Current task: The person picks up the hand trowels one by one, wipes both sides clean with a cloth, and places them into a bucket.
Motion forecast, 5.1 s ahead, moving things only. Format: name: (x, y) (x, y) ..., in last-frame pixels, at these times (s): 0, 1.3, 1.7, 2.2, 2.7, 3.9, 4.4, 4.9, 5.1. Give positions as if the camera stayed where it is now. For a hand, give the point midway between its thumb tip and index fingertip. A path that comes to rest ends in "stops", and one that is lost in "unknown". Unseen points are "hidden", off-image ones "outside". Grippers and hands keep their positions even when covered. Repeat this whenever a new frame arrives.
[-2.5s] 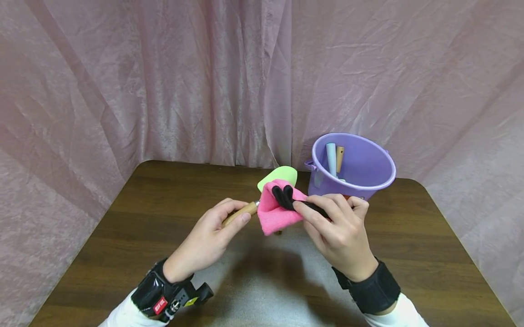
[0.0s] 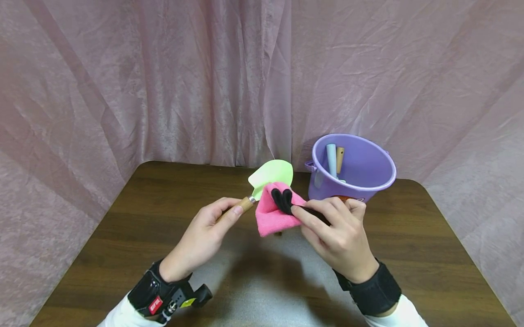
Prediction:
green trowel with wooden handle: (256, 194) (263, 203) (265, 205) (265, 207) (260, 204) (247, 208) (236, 205) (237, 192) hidden
pink cloth with black trim: (279, 210) (320, 183) (320, 184) (310, 188) (286, 201) (294, 195) (296, 196) (297, 204) hidden
left hand: (244, 207) (249, 214) (250, 215) (251, 218) (249, 214) (231, 216) (222, 212) (223, 198) unknown
right hand: (295, 213) (330, 186) (330, 186) (319, 194) (301, 206) (307, 200) (309, 199) (305, 208) unknown

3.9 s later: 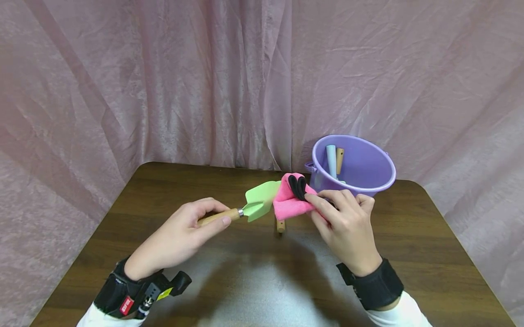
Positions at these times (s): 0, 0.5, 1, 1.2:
green trowel with wooden handle: (246, 210) (236, 207) (237, 194) hidden
left hand: (231, 218) (222, 214) (223, 200) unknown

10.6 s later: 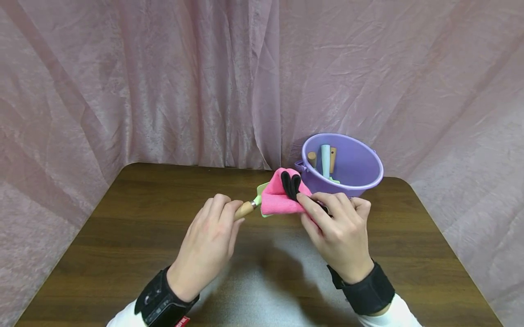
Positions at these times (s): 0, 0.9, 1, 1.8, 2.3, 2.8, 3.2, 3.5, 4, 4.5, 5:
pink cloth with black trim: (285, 193) (305, 184) (305, 184) (285, 195) (276, 201) (280, 199) (290, 192) (297, 188) (302, 185) (285, 195) (272, 206)
right hand: (299, 202) (314, 192) (314, 192) (298, 202) (290, 209) (295, 204) (303, 198) (308, 193) (313, 191) (298, 201) (287, 212)

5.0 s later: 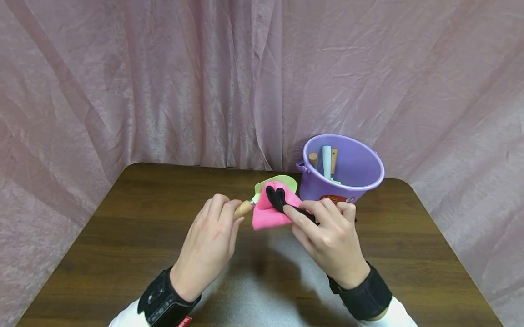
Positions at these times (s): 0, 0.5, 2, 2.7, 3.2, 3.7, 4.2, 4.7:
green trowel with wooden handle: (255, 201) (255, 200) (252, 198) (249, 195) (246, 200) (261, 208) stops
pink cloth with black trim: (274, 206) (282, 201) (291, 193) (269, 214) (267, 217) (295, 194) (315, 191) (311, 202)
left hand: (239, 211) (238, 211) (236, 210) (234, 207) (237, 210) (247, 217) stops
right hand: (289, 211) (295, 205) (303, 200) (282, 218) (285, 218) (308, 198) (322, 188) (315, 191)

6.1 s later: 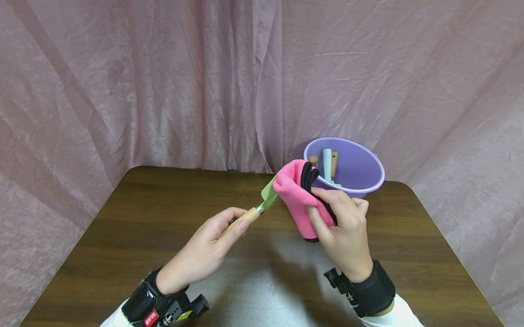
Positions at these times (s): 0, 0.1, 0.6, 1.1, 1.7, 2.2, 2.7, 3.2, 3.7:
pink cloth with black trim: (303, 195) (297, 195) (279, 207) (295, 195) (315, 192) (312, 192) (296, 193) (281, 204) hidden
right hand: (307, 199) (304, 201) (294, 209) (307, 200) (322, 191) (318, 193) (307, 202) (295, 209) unknown

